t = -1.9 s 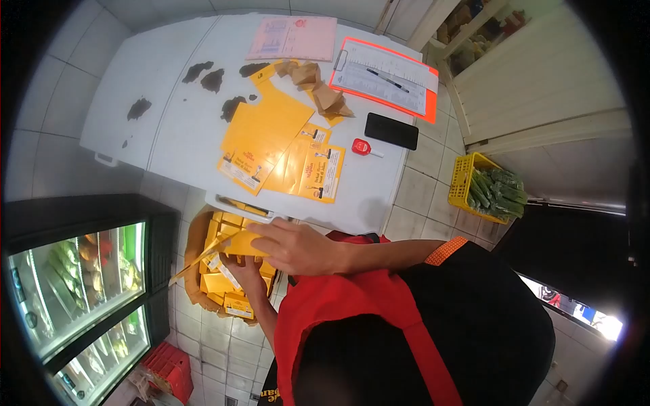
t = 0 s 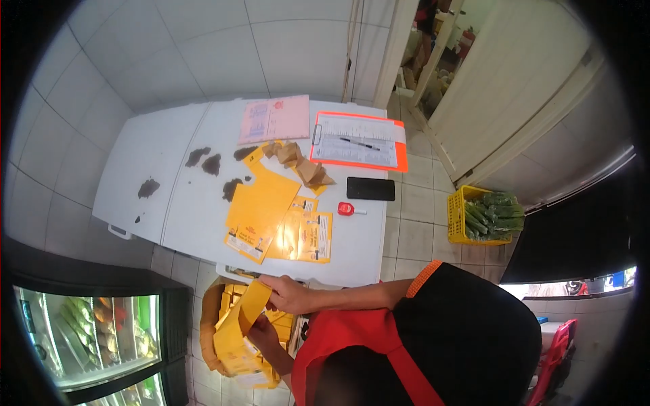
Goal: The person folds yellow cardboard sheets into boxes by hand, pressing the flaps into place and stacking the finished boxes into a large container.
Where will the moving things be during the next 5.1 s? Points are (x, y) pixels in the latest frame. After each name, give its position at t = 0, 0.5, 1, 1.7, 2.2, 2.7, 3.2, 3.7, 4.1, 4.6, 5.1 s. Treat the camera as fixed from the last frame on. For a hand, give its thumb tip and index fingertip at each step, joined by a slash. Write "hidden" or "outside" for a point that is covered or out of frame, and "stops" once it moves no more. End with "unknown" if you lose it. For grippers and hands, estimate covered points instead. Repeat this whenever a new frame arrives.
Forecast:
yellow cardboard box: (242, 323) (235, 295) (246, 285) (276, 288) (299, 301) (298, 287) (292, 295) (280, 286) (268, 282) (217, 310) (247, 306)
left hand: (241, 316)/(246, 313) (243, 309)/(251, 316) (233, 308)/(202, 304) (252, 312)/(245, 310) (274, 322)/(269, 315) (292, 316)/(286, 307) (273, 315)/(247, 316) (248, 323)/(236, 316) (227, 327)/(220, 316) (208, 358)/(201, 326) (225, 340)/(202, 325)
right hand: (264, 290)/(258, 290) (263, 285)/(263, 281) (272, 288)/(266, 275) (278, 275)/(265, 257) (288, 291)/(284, 284) (276, 294)/(253, 265) (276, 293)/(260, 282) (258, 263)/(241, 260) (248, 263)/(237, 262) (246, 344)/(225, 331) (233, 333)/(195, 283)

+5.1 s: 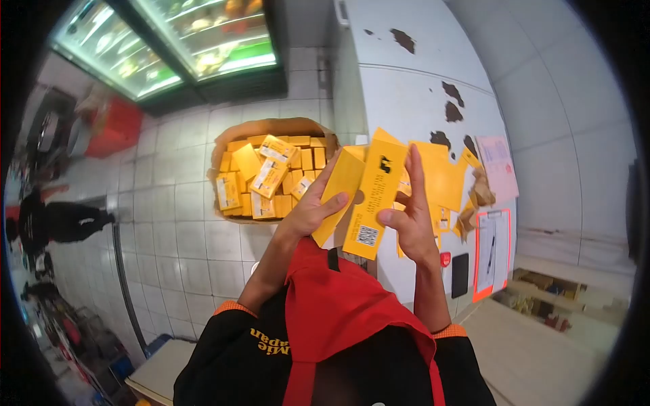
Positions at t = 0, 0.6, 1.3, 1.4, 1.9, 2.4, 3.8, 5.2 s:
yellow cardboard box: (362, 195) (378, 196) (363, 184) (354, 191) (340, 221) (276, 183) stops
yellow cardboard box: (435, 175) (435, 175) (435, 175) (435, 175) (435, 175) (435, 175) (444, 177) (362, 215)
left hand: (348, 194)/(342, 152) (334, 220)/(351, 175) (377, 219)/(335, 160) (369, 210)/(309, 156) (316, 197)/(313, 193) (290, 193)/(280, 194) (400, 210)/(391, 167) (318, 217)/(320, 199)
right hand: (381, 213)/(414, 150) (412, 173)/(404, 155) (406, 174)/(403, 171) (383, 194)/(394, 182) (378, 207)/(388, 194) (410, 209)/(428, 187) (457, 164)/(459, 163) (390, 227)/(386, 204)

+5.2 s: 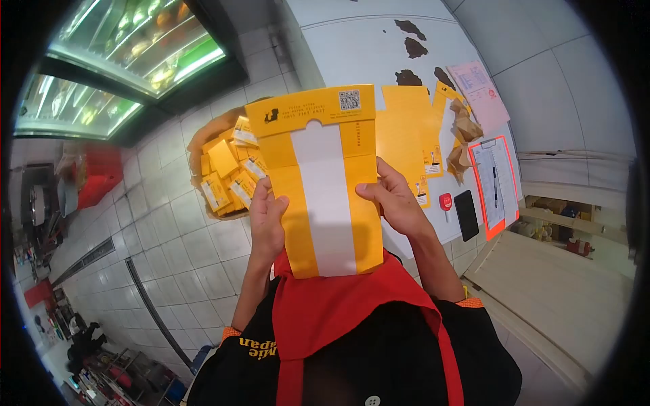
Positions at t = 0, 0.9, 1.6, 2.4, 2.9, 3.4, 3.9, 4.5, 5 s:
yellow cardboard box: (320, 183) (313, 132) (298, 149) (267, 191) (253, 157) (261, 103) (301, 131) (301, 169) (310, 191)
left hand: (283, 196)/(282, 177) (288, 185)/(288, 174) (294, 161)/(269, 147) (268, 162)/(271, 149) (266, 144)/(281, 140) (279, 143)/(280, 163) (289, 183)/(288, 186) (277, 179)/(264, 158) (293, 197)/(290, 175)
right hand: (359, 186)/(350, 162) (359, 180)/(347, 168) (350, 141)/(350, 125) (324, 130)/(319, 117) (297, 127)/(300, 112) (325, 119)/(326, 106) (336, 126)/(345, 99) (337, 160)/(338, 153) (335, 183)/(338, 171)

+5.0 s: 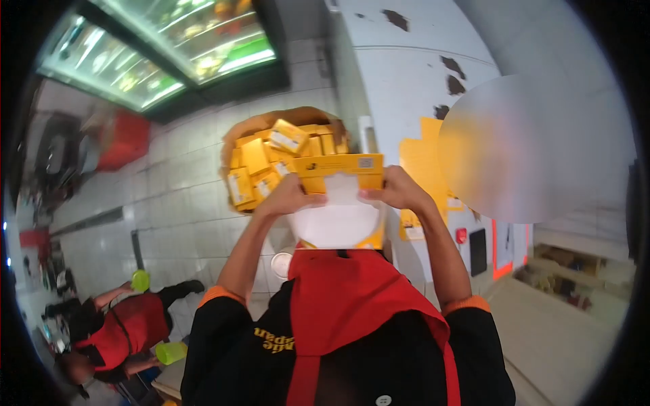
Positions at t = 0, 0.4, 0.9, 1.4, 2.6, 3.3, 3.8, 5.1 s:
yellow cardboard box: (340, 201) (348, 208) (348, 220) (354, 209) (345, 195) (351, 201) (378, 184) (294, 163)
left hand: (325, 202)/(326, 181) (332, 214)/(336, 201) (337, 201)/(307, 173) (319, 191)/(321, 170) (329, 176)/(341, 147) (337, 182)/(344, 154) (344, 201)/(351, 169) (263, 168)/(260, 171)
right hand: (367, 196)/(371, 187) (362, 202)/(363, 184) (359, 191)/(366, 160) (381, 176)/(377, 151) (367, 172)/(371, 152) (371, 175)/(369, 139) (400, 156)/(390, 150) (395, 188)/(433, 172)

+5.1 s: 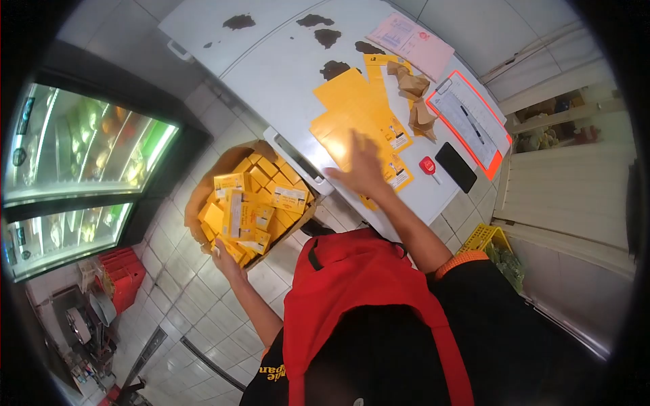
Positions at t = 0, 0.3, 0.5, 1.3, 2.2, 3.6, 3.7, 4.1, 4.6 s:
yellow cardboard box: (239, 214) (223, 216) stops
yellow cardboard box: (351, 139) (354, 143) (362, 139) (318, 172) (315, 198) (293, 148) (280, 149) (285, 162) (303, 170)
left hand: (218, 238)/(220, 239) (242, 224)/(232, 225) (311, 190)/(300, 176) (286, 172)/(268, 144) (290, 212)/(286, 188) (298, 197)/(294, 190) (300, 191)/(289, 180) (284, 189)/(259, 166) (273, 199)/(266, 177)
right hand: (328, 175)/(353, 135) (375, 173)/(398, 150) (394, 159)/(404, 148) (365, 148)/(369, 120) (365, 195)/(354, 178) (334, 167)/(345, 145) (334, 166)/(346, 138) (342, 138)/(340, 126) (328, 144)/(332, 134)

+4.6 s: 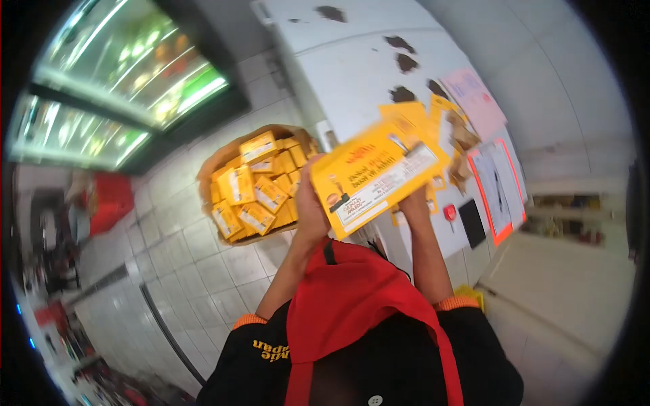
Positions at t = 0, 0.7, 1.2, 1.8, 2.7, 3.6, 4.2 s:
yellow cardboard box: (376, 173) (326, 162) (320, 169) (341, 134) (344, 189) (338, 227) (339, 224)
left hand: (321, 187)/(319, 165) (317, 173)/(316, 167) (323, 171)/(328, 179) (340, 174)/(337, 192) (328, 192)/(315, 178) (319, 225)/(321, 210) (325, 224)/(325, 208)
right hand: (388, 160)/(395, 152) (379, 176)/(380, 163) (371, 172)/(374, 160) (379, 167)/(390, 151) (377, 183)/(382, 174) (372, 214)/(376, 208) (358, 214)/(357, 199)

